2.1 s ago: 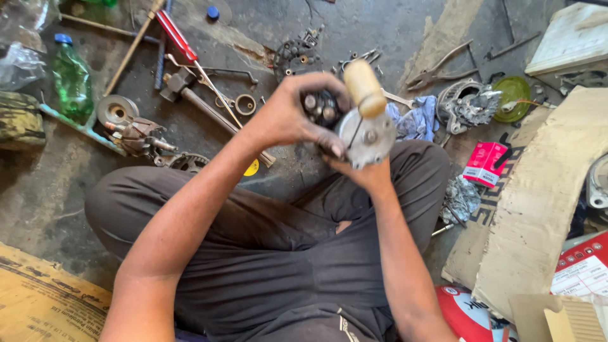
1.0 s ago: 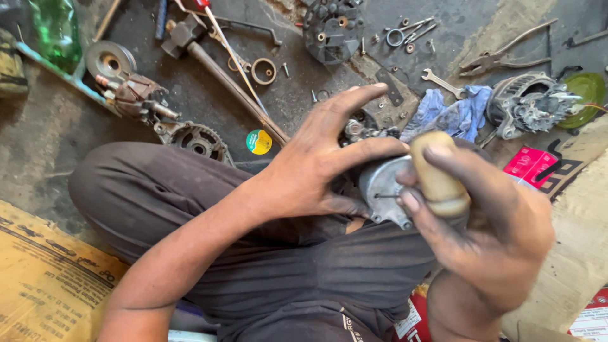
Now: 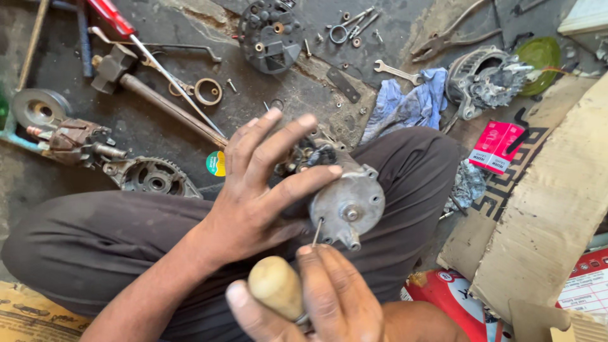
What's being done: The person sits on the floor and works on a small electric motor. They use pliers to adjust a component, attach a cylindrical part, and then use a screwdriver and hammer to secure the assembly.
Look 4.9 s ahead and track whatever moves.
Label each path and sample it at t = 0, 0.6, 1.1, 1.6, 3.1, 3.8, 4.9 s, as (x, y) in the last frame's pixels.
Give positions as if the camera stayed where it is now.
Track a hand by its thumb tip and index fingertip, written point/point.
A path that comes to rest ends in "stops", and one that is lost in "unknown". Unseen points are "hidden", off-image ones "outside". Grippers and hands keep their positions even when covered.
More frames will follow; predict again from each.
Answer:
grey metal starter motor: (334, 190) (341, 185) (337, 188) (335, 177) (332, 176) (337, 163) (300, 174)
metal pick with pale wooden handle: (283, 287) (343, 275) (280, 279) (298, 300) (286, 297) (314, 242) (358, 215)
left hand: (317, 218)/(333, 170) (316, 229)/(338, 171) (313, 215)/(335, 174) (326, 220)/(342, 205) (330, 233)/(340, 226) (325, 223)/(338, 207) (353, 228)/(347, 192)
right hand: (265, 283)/(242, 286) (310, 287)/(307, 289) (258, 266)/(233, 270) (302, 276)/(320, 267) (268, 278)/(291, 263) (336, 207)/(371, 140) unknown

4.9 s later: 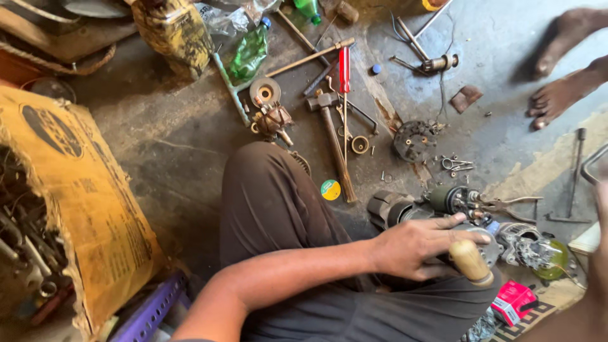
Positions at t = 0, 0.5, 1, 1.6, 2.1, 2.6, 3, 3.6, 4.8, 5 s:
grey metal starter motor: (437, 220) (415, 221) (447, 223) (453, 235) (454, 237) (455, 239) (453, 239) (453, 240) (457, 237) (457, 236)
metal pick with pale wooden handle: (471, 263) (460, 269) (449, 274) (408, 275) (412, 285) (416, 288) (415, 293) (416, 293) (433, 306) (434, 306)
metal pick with darker wooden handle: hidden hidden hidden (601, 326) (535, 277) outside outside outside (514, 338) (519, 341)
left hand: (450, 275)/(481, 241) (442, 267)/(460, 260) (443, 275)/(469, 256) (447, 278)/(444, 260) (445, 274)/(436, 262) (444, 265)/(433, 262) (437, 265)/(431, 261) (441, 269)/(433, 261) (444, 269)/(449, 273) (446, 270)/(449, 274)

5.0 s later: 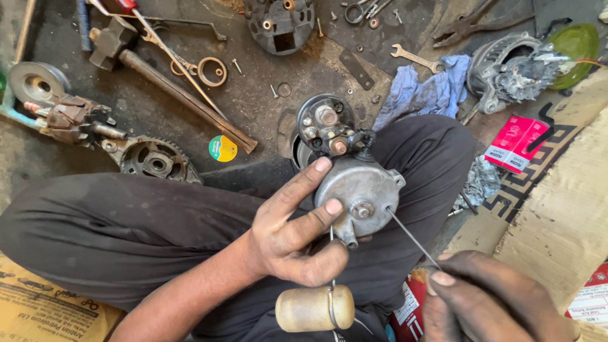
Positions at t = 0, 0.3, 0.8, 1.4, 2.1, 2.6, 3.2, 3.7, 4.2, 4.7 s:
grey metal starter motor: (344, 173) (345, 174) (344, 173) (343, 173) (335, 170) (335, 170) (330, 150) (329, 137) (329, 156) (334, 156)
metal pick with pale wooden handle: (316, 308) (317, 307) (311, 307) (322, 298) (214, 168) (218, 255) (326, 200) (395, 175) (312, 236) (314, 241)
metal pick with darker wooden handle: (456, 294) (463, 302) (388, 300) (398, 300) (436, 286) (417, 292) (422, 291) (436, 287) (495, 285) (524, 245)
left hand: (346, 226)/(335, 247) (346, 227)/(335, 248) (347, 225)/(330, 243) (335, 257)/(338, 225) (251, 164)/(244, 153) (293, 213)/(281, 199) (319, 218)/(330, 178) (350, 208)/(373, 180) (320, 249)/(322, 187) (320, 261)/(324, 194)
right hand: (426, 276)/(440, 277) (434, 277)/(448, 277) (368, 285)/(371, 282) (381, 285)/(383, 283) (407, 267)/(412, 271) (399, 271)/(401, 280) (400, 266)/(402, 276) (412, 263)/(418, 269) (440, 250)/(451, 247) (460, 229)/(462, 215)

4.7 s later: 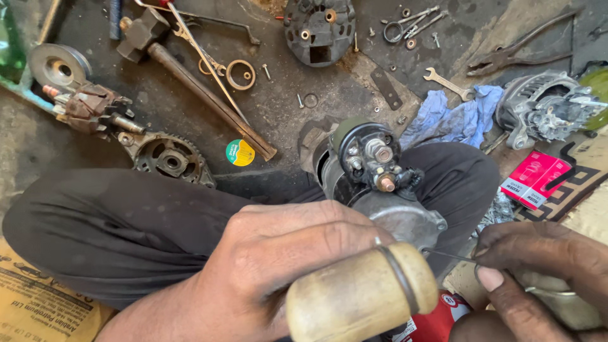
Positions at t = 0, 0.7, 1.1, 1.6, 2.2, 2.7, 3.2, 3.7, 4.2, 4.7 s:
grey metal starter motor: (380, 195) (382, 194) (385, 203) (380, 203) (379, 203) (380, 206) (382, 208) (381, 211) (380, 209) (382, 206)
metal pick with pale wooden handle: (363, 294) (434, 301) (381, 292) (330, 310) (309, 322) (333, 329) (274, 292) (259, 305) (293, 310) (371, 306)
metal pick with darker wooden handle: (561, 304) (555, 296) (536, 291) (534, 333) outside outside outside outside (502, 341) (464, 327)
left hand: (367, 315)/(378, 243) (383, 286)/(431, 250) (361, 301)/(399, 257) (354, 315)/(369, 274) (352, 315)/(361, 279) (367, 320)/(380, 281) (339, 293)/(347, 269) (341, 296)/(338, 274) (345, 316)/(350, 274) (372, 318)/(384, 261)
right hand: (490, 276)/(493, 261) (496, 276)/(498, 253) (484, 267)/(491, 250) (477, 289)/(495, 277) (474, 317)/(490, 311) (503, 315)/(508, 320) (512, 327)/(516, 325) (506, 319)/(515, 315) (463, 295)/(465, 291) (435, 310)/(449, 305)

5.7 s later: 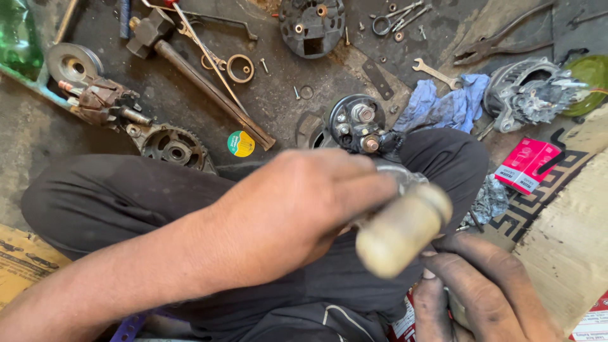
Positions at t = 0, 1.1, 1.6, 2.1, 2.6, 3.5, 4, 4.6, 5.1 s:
grey metal starter motor: (369, 157) (368, 168) stops
metal pick with pale wooden handle: (404, 230) (327, 298) (330, 298) (348, 288) (357, 255) (341, 303) (342, 304) (389, 322) (240, 90)
metal pick with darker wooden handle: (456, 299) (440, 296) (423, 293) (425, 298) (421, 289) (516, 253) (521, 233) stops
left hand: (350, 223)/(394, 192) (356, 255)/(360, 235) (353, 250)/(359, 233) (355, 244)/(366, 227) (374, 252)/(373, 207) (355, 244)/(361, 250) (364, 255)/(364, 246) (376, 301)/(405, 309) (228, 130)/(213, 87)
right hand: (426, 273)/(436, 261) (415, 268)/(426, 261) (402, 273)/(406, 270) (393, 270)/(401, 271) (393, 269)/(401, 267) (459, 231)/(462, 213) (464, 225)/(470, 213) stops

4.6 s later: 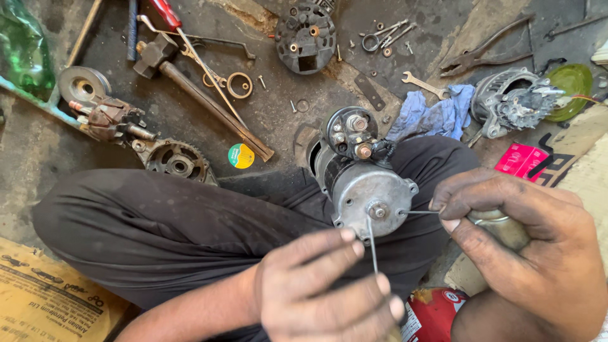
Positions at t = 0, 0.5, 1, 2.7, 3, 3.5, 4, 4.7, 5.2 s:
grey metal starter motor: (361, 175) (361, 175) (367, 177) (356, 164) (356, 163) (358, 150) (360, 151) (357, 151) (353, 152)
metal pick with pale wooden handle: (385, 318) (240, 105) (279, 116) stops
metal pick with darker wooden handle: (501, 230) (500, 230) (493, 228) (491, 243) (495, 235) hidden hidden (522, 219) (510, 212)
left hand: (371, 297)/(397, 302) (229, 142)/(215, 103) (332, 223)/(335, 190) (399, 211)/(428, 223) (398, 205)/(422, 213) (396, 213)/(411, 205) (399, 210)/(418, 205) (398, 212)/(407, 208) (390, 211)/(404, 204)
right hand: (453, 224)/(455, 212) (455, 224)/(457, 212) (451, 222)/(454, 213) outside (460, 131)/(460, 97) (356, 202)/(351, 183) (357, 203)/(356, 188) (355, 200)/(356, 182) (357, 203)/(360, 182)

